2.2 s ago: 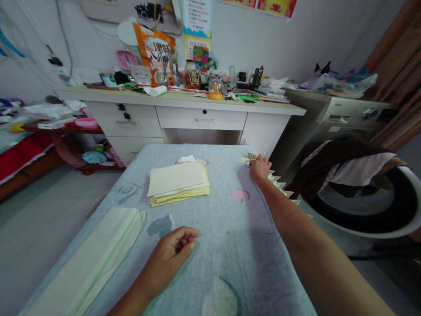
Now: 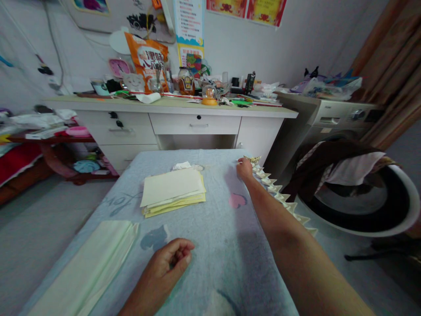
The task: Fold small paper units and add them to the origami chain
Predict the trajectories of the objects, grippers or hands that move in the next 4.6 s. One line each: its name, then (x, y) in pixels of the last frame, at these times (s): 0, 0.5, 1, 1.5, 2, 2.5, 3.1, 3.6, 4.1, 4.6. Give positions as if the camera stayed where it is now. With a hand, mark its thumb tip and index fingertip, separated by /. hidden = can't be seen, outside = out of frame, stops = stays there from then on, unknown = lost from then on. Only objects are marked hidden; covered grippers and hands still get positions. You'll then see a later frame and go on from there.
left hand: (192, 254)/(194, 250) (192, 255)/(194, 251) (193, 254)/(194, 250) (193, 254)/(194, 250) (191, 254)/(194, 251) (172, 236)/(176, 233) (167, 235)/(172, 230) (168, 236)/(173, 231) (169, 239)/(174, 234) (171, 239)/(175, 235)
right hand: (241, 166)/(239, 161) (238, 167)/(236, 165) (238, 168)/(238, 165) (239, 170)/(239, 166) (225, 177)/(225, 171) (191, 199)/(191, 182) (183, 199)/(180, 195) (177, 200)/(175, 199) (174, 203)/(176, 203) (174, 201)/(177, 202)

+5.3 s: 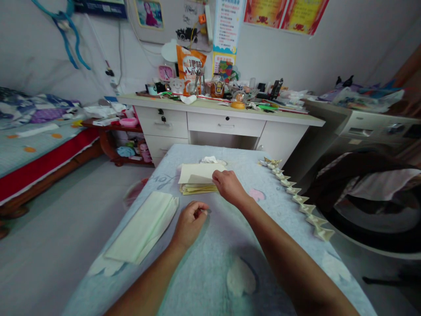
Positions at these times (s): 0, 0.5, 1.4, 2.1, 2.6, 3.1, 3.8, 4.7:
pale yellow paper sheet: (201, 174) (227, 193) (226, 218) (222, 225) (220, 227) (221, 214) stops
left hand: (206, 212)/(209, 210) (213, 214)/(204, 194) (211, 213)/(207, 200) (207, 220)/(211, 216) (209, 226)/(219, 221) (213, 215)/(218, 220) (216, 232)/(219, 227) (213, 224)/(216, 217)
right hand: (214, 180)/(214, 181) (245, 197)/(247, 192) (243, 210)/(245, 199) (247, 222)/(237, 210) (242, 230)/(228, 225) (238, 220)/(232, 224) (238, 219)/(234, 218) (237, 216)/(240, 201)

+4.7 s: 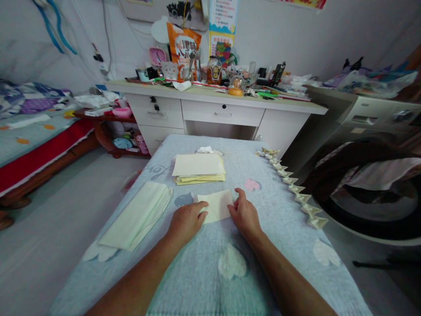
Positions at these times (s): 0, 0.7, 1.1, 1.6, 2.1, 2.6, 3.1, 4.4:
pale yellow paper sheet: (216, 205) (216, 203) (215, 200) (215, 205) (216, 206) (216, 206) (215, 206) (220, 197)
left hand: (206, 213)/(210, 206) (212, 221)/(224, 216) (216, 219)/(222, 219) (210, 220)/(209, 211) (201, 223)/(207, 210) (201, 222)/(210, 195) (204, 217)/(203, 190) (212, 203)/(210, 192)
right hand: (231, 206)/(234, 191) (230, 205)/(234, 193) (228, 208)/(222, 206) (213, 218)/(222, 206) (234, 214)/(240, 194) (228, 210)/(233, 188) (227, 210)/(229, 190) (234, 198)/(239, 196)

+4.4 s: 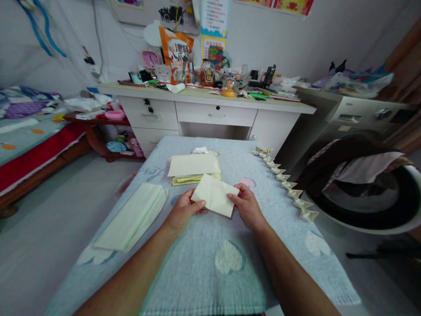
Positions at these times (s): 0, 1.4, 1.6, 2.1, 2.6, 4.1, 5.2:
pale yellow paper sheet: (215, 195) (215, 200) (214, 201) (215, 208) (216, 205) stops
left hand: (207, 201)/(205, 190) (211, 204)/(198, 183) (212, 206)/(197, 182) (204, 211)/(210, 207) (211, 221)/(212, 221) (211, 217)/(217, 212) (211, 217)/(222, 211)
right hand: (228, 195)/(234, 193) (237, 217)/(224, 199) (228, 224)/(216, 215) (226, 233)/(219, 230) (225, 224)/(224, 225) (227, 214)/(230, 218) (220, 216)/(227, 209)

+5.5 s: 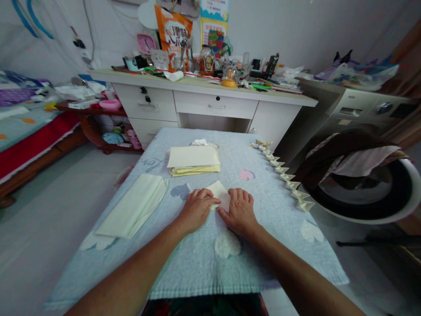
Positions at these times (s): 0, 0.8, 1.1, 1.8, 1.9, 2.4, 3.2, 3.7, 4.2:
left hand: (210, 207)/(221, 201) (209, 207)/(219, 194) (206, 199)/(210, 187) (207, 196)/(204, 177) (209, 194)/(200, 173) (215, 203)/(214, 185) (208, 213)/(218, 214) (217, 211)/(215, 216) (216, 204)/(209, 208)
right hand: (218, 207)/(228, 195) (230, 206)/(234, 198) (222, 210)/(231, 197) (227, 198)/(236, 178) (230, 192)/(242, 177) (227, 196)/(233, 182) (225, 203)/(224, 188) (223, 204)/(220, 206) (222, 209)/(224, 210)

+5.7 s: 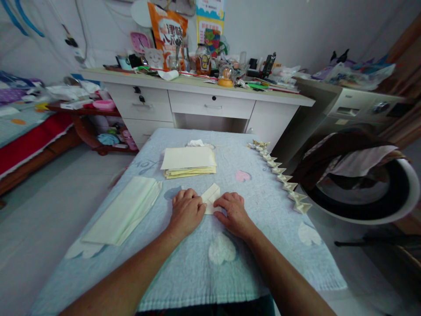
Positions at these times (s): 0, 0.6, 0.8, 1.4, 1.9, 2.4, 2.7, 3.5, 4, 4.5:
left hand: (204, 204)/(202, 209) (204, 204)/(202, 210) (204, 204)/(201, 209) (204, 205)/(201, 206) (204, 209)/(203, 207) (203, 210)/(203, 205) (201, 211)/(202, 205) (190, 213)/(202, 206) (201, 208)/(200, 204) (207, 207)/(204, 192)
right hand: (216, 214)/(213, 207) (216, 212)/(213, 207) (216, 212)/(213, 207) (216, 212)/(211, 206) (214, 211)/(211, 206) (207, 211)/(210, 205) (205, 211)/(210, 205) (221, 213)/(210, 204) (230, 209)/(216, 202) (219, 205)/(222, 194)

